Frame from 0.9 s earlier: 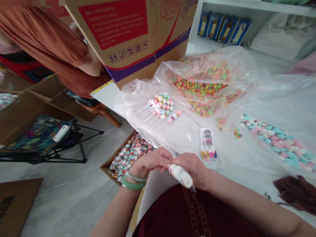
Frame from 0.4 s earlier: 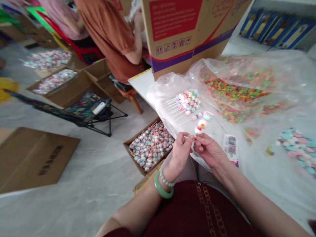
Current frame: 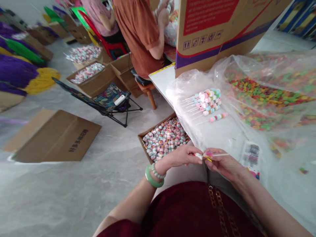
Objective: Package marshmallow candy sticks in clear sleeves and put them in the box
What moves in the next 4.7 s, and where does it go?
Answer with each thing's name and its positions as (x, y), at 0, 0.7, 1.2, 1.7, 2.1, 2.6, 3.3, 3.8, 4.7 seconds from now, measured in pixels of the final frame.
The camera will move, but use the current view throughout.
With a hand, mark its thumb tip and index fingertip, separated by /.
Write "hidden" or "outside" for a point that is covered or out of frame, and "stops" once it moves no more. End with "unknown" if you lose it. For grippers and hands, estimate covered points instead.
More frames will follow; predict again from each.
wrapped marshmallow candy stick: (199, 157) (171, 133) hidden hidden hidden hidden hidden hidden hidden
pink-topped marshmallow candy stick: (216, 118) (216, 118) (216, 118) (216, 118) (216, 118) (216, 117) (211, 128) (226, 136) (202, 149)
clear printed candy sleeve: (252, 158) (252, 158) (263, 159) (229, 150) (193, 136) (178, 135) (197, 139) (231, 158) (178, 131)
left hand: (204, 163)/(204, 163) (174, 134)/(173, 128) (210, 143)/(211, 141) (239, 156)/(239, 156) (198, 133)/(197, 136) (182, 134)/(182, 137) (202, 133)/(197, 136) (227, 152)/(223, 154) (180, 132)/(181, 132)
right hand: (205, 155)/(205, 160) (257, 159)/(256, 156) (276, 163)/(267, 160) (236, 156)/(231, 159) (210, 130)/(208, 135) (214, 129)/(211, 130) (221, 150)/(218, 151) (237, 167)/(234, 170) (227, 173)/(221, 173)

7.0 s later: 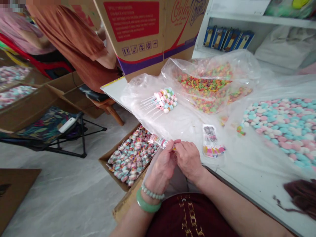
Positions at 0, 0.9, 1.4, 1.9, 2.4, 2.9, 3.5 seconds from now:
pink-topped marshmallow candy stick: (161, 142) (166, 132) (169, 133) (171, 135) (177, 137) (175, 179) (160, 135)
clear printed candy sleeve: (159, 142) (166, 132) (169, 133) (171, 134) (177, 136) (180, 182) (159, 134)
gold twist tie: hidden hidden hidden (167, 144) (168, 145) (163, 148) (156, 152)
left hand: (174, 141)/(177, 143) (164, 142)/(164, 148) (166, 143)/(167, 149) (170, 145)/(169, 152) (173, 146)/(172, 154) (167, 172)/(164, 177) (155, 151)/(166, 159)
right hand: (175, 149)/(172, 151) (193, 125)/(189, 127) (195, 124)/(192, 127) (176, 145)/(171, 145) (175, 148)/(176, 146) (170, 179)/(171, 182) (160, 151)/(159, 153)

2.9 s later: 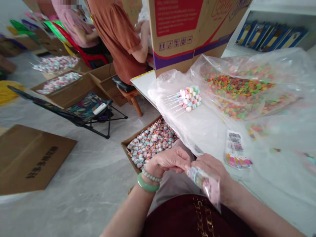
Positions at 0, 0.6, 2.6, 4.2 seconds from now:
pink-topped marshmallow candy stick: (198, 178) (184, 130) hidden hidden
clear printed candy sleeve: (202, 181) (184, 130) hidden hidden
gold twist tie: (185, 144) (179, 146) hidden hidden
left hand: (191, 169)/(186, 172) (177, 146)/(187, 156) (159, 124)/(158, 123) (158, 145)/(158, 145)
right hand: (192, 176)/(192, 179) (183, 146)/(182, 148) (173, 163)/(170, 165) (234, 129)/(230, 128)

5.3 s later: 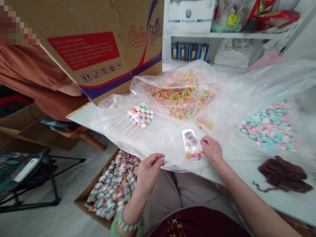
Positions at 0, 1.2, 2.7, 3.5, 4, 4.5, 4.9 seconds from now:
clear printed candy sleeve: (193, 144) (134, 165) (142, 145) (146, 143) (148, 143) (141, 156) (137, 161)
white, blue and yellow marshmallow stick: hidden hidden (165, 125) (170, 126) (161, 134) (152, 145) (148, 150)
left hand: (164, 158)/(165, 157) (130, 159)/(134, 159) (145, 140)/(140, 136) (157, 116)/(160, 118) (154, 126)/(151, 127) (140, 141)/(143, 138) (138, 144)/(140, 140)
right hand: (204, 142)/(202, 144) (138, 155)/(139, 158) (171, 138)/(172, 140) (175, 138)/(174, 143) (172, 144)/(171, 149) (168, 156)/(166, 160) (167, 162)/(163, 163)

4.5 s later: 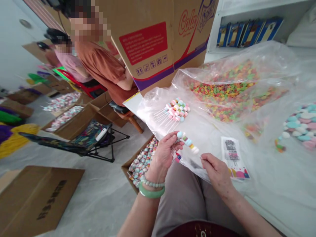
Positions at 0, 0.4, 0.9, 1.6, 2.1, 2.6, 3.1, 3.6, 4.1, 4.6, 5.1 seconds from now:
clear printed candy sleeve: (176, 151) (171, 155) (174, 154) (176, 157) (176, 157) (176, 158) (175, 159) (191, 166) (187, 157) (179, 152) (167, 151)
white, blue and yellow marshmallow stick: (188, 143) (184, 147) (185, 148) (187, 150) (189, 150) (191, 150) (190, 145) (191, 147) (192, 146) (196, 144) (186, 154)
left hand: (178, 136)/(179, 133) (176, 139)/(176, 134) (176, 139)/(178, 138) (180, 141)/(182, 136) (186, 144)/(188, 140) (189, 144)/(190, 141) (182, 150)/(176, 139) (189, 151)/(192, 145) (194, 153)/(192, 154) (174, 148)/(175, 149) (162, 147)/(164, 147)
right hand: (204, 160)/(201, 163) (201, 166)/(197, 165) (203, 165)/(198, 165) (202, 164)/(200, 167) (203, 163)/(202, 168) (203, 162)/(201, 166) (201, 160)/(202, 163) (196, 167)/(197, 169) (200, 166)/(201, 168) (205, 165)/(206, 170) (202, 171)/(200, 174)

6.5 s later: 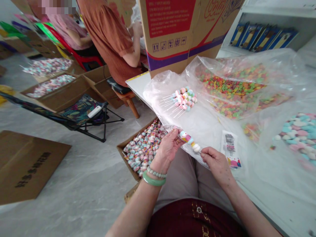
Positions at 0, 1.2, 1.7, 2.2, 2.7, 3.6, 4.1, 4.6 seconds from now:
clear printed candy sleeve: (175, 132) (176, 133) (181, 130) (177, 131) (179, 134) (179, 135) (189, 131) (200, 122)
white, blue and yellow marshmallow stick: (190, 141) (189, 140) (189, 143) (187, 141) (187, 144) (187, 144) (196, 139) (211, 133)
left hand: (177, 129)/(181, 131) (182, 132)/(181, 131) (187, 135)/(188, 134) (186, 135)/(184, 129) (182, 130)/(186, 132) (183, 131)/(189, 136) (190, 120)/(192, 121) (200, 111)/(204, 115)
right hand: (202, 154)/(201, 158) (202, 155)/(199, 160) (197, 159)/(198, 161) (198, 155)/(196, 158) (196, 159)/(195, 161) (195, 158)/(193, 161) (206, 153)/(207, 156) (224, 151)/(222, 150)

